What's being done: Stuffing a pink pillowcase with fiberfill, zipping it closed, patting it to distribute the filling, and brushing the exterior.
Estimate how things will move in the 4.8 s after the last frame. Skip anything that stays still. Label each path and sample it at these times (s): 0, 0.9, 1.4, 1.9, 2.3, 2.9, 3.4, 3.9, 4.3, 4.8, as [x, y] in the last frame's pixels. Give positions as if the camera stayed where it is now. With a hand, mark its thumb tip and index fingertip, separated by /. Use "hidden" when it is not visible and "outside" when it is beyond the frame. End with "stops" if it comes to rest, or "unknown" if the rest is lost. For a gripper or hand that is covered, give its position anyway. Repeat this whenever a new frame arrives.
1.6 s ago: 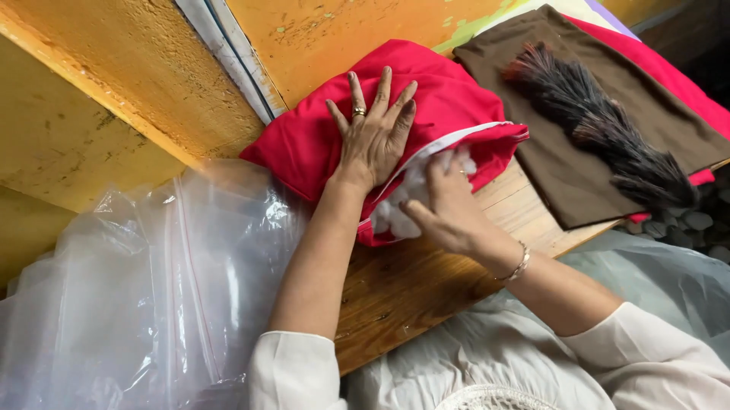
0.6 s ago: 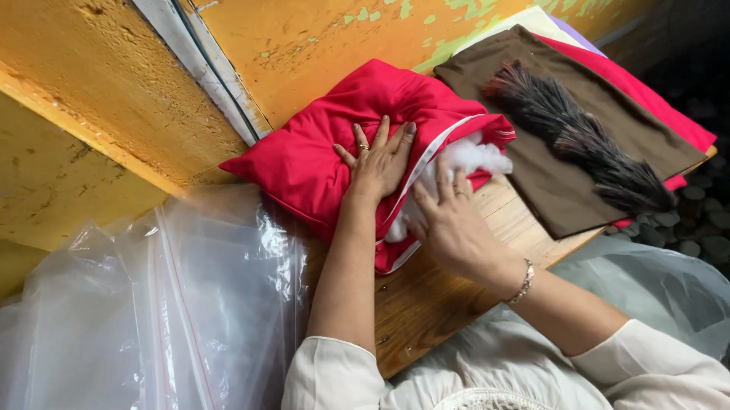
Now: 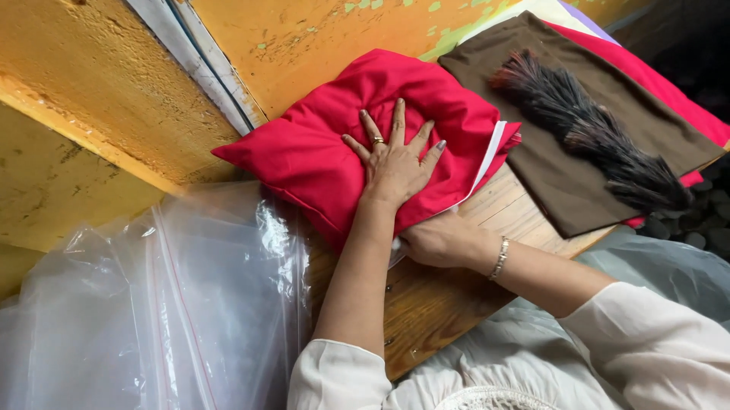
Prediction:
pink zippered pillowcase: [371, 142] [364, 151] [374, 152] [391, 150] [408, 164] [427, 195] [403, 191] [396, 202] [393, 188] [392, 181]
white fiberfill clump: [442, 200] [415, 243] [415, 243] [415, 243] [415, 243] [461, 238] [498, 233] hidden hidden hidden
left hand: [441, 142]/[431, 123] [428, 202]/[419, 125] [419, 171]/[390, 97] [411, 200]/[414, 193] [366, 269]/[375, 259] [426, 177]/[389, 121] [373, 157]/[360, 152] [485, 224]/[472, 156] [450, 219]/[441, 154] [481, 220]/[483, 148]
right hand: [398, 240]/[412, 240] [493, 161]/[480, 129] [519, 151]/[531, 137] [582, 109]/[579, 98] [578, 150]/[565, 137] [554, 165]/[581, 113] [531, 113]/[511, 93] [530, 215]/[538, 222] [464, 261]/[473, 257] [476, 302]/[481, 290]

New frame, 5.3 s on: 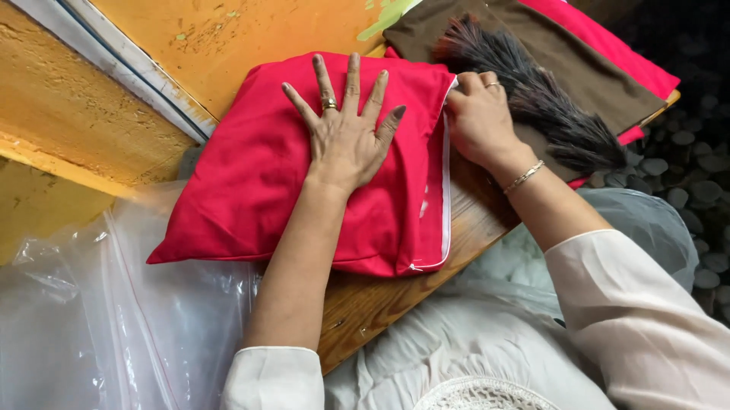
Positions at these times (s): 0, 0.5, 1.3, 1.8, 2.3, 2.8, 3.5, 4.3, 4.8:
pink zippered pillowcase: [325, 165] [323, 169] [318, 169] [319, 168] [323, 176] [345, 179] stops
white fiberfill clump: hidden hidden hidden hidden hidden hidden [555, 253] [537, 258] [582, 254]
left hand: [404, 111]/[387, 70] [399, 143]/[386, 102] [404, 147]/[395, 118] [416, 189]/[414, 186] [463, 218]/[436, 193] [523, 246]/[539, 241] [572, 272]/[523, 231] [543, 261]/[518, 241] [538, 270]/[558, 265]
right hand: [448, 107]/[444, 97] [457, 115]/[451, 109] [454, 66]/[457, 62] [446, 76]/[446, 47] [569, 205]/[569, 203] [544, 291]/[542, 260] [557, 263]/[555, 253] [533, 277]/[532, 227] [595, 271]/[583, 267]

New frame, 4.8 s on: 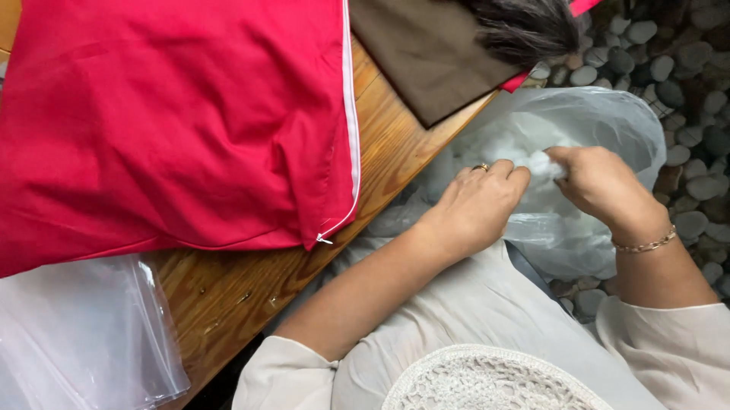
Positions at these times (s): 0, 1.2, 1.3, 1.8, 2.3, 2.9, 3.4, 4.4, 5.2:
pink zippered pillowcase: [171, 108] [139, 116] [139, 112] [172, 115] [173, 114] [183, 112] [166, 120] [154, 124] [164, 122]
white fiberfill clump: [540, 169] [292, 41] [288, 104] hidden hidden hidden hidden hidden hidden
left hand: [485, 198]/[508, 189] [186, 69]/[203, 110] [180, 70]/[202, 96] [315, 91]/[311, 71] [300, 68]/[264, 0] [299, 121]/[300, 82] [287, 188]/[230, 144] [286, 273]/[276, 272] [308, 268]/[307, 278]
right hand: [554, 185]/[543, 181] [307, 11]/outside [289, 120]/[288, 64] [344, 71]/[321, 59] [354, 42]/[334, 31] [362, 55]/[345, 46] [333, 182]/[344, 191] [368, 64]/[347, 53] outside

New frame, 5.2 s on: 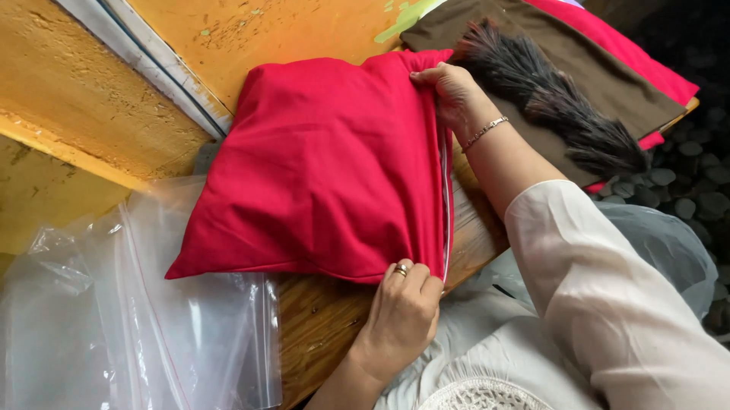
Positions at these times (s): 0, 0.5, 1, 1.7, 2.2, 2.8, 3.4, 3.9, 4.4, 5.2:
pink zippered pillowcase: [325, 169] [333, 172] [329, 169] [338, 176] [343, 179] [332, 185] [346, 187] [339, 184] [341, 186] [445, 168]
left hand: [429, 295]/[432, 301] [442, 291]/[448, 272] [423, 281]/[427, 253] [436, 292]/[431, 304] [405, 323]/[406, 327] [415, 228]/[413, 229] [463, 240]/[432, 227] [442, 245]/[424, 235] [436, 254]/[433, 250] [459, 247]/[423, 185]
right hand: [412, 83]/[424, 74] [447, 138]/[440, 140] [452, 211]/[465, 207] [458, 267]/[455, 269] [483, 151]/[488, 150] [460, 173]/[467, 176] [511, 159]/[521, 153] [491, 176]/[499, 168] [520, 131]/[528, 127] [502, 42]/[471, 34]

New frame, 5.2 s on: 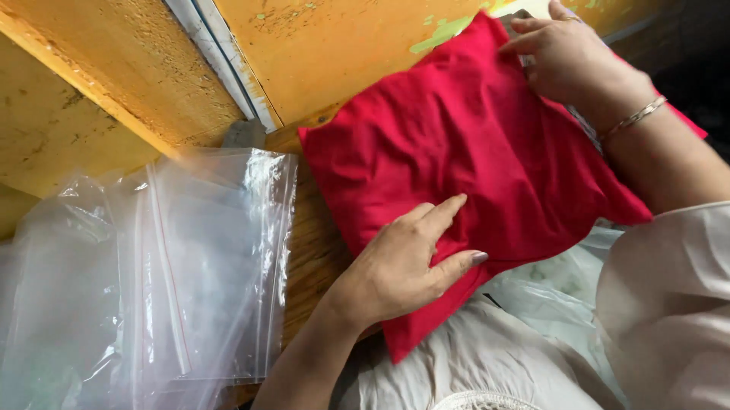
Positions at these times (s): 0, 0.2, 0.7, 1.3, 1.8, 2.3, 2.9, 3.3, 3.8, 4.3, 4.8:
pink zippered pillowcase: [462, 171] [462, 189] [463, 197] [450, 212] [440, 217] [444, 224] [464, 196] [446, 219] [455, 211] [444, 138] [427, 202]
left hand: [472, 237]/[443, 180] [406, 147]/[391, 124] [412, 155]/[398, 125] [404, 183]/[362, 180] [426, 177]/[406, 141] [381, 162]/[362, 154] [389, 182]/[354, 180] [413, 144]/[395, 122] [399, 162]/[394, 142] [374, 130]/[349, 140] [403, 140]/[377, 118]
right hand: [528, 65]/[500, 54] [528, 74]/[510, 60] [447, 164]/[447, 129] [455, 107]/[453, 48] [458, 203]/[458, 160] [470, 198]/[511, 114] [539, 99]/[525, 66] [442, 186]/[443, 148] [461, 147]/[470, 109] [546, 36]/[537, 32] [430, 146]/[447, 111]

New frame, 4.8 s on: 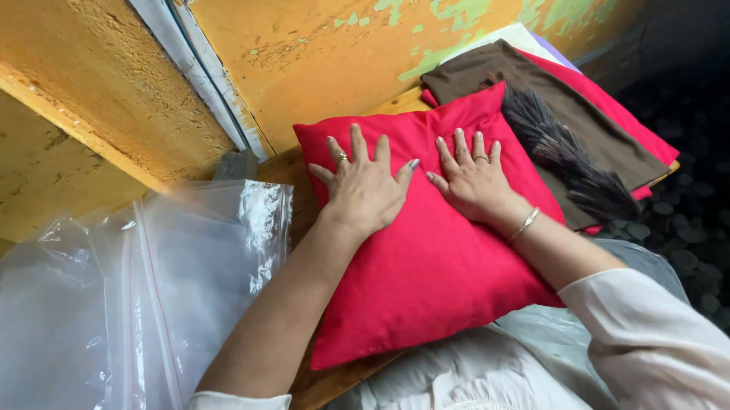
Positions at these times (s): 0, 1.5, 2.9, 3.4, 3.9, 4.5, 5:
pink zippered pillowcase: [428, 228] [435, 212] [450, 185] [430, 235] [436, 236] [430, 253] [430, 258]
left hand: [405, 169]/[376, 147] [362, 204]/[365, 189] [371, 200]/[366, 206] [391, 155]/[368, 142] [406, 161]/[393, 134] [418, 171]/[393, 141] [406, 173]/[390, 152]
right hand: [428, 172]/[442, 137] [493, 124]/[488, 70] [544, 90]/[524, 53] [420, 192]/[417, 158] [425, 143]/[435, 115] [399, 144]/[416, 114] [372, 165]/[382, 154]

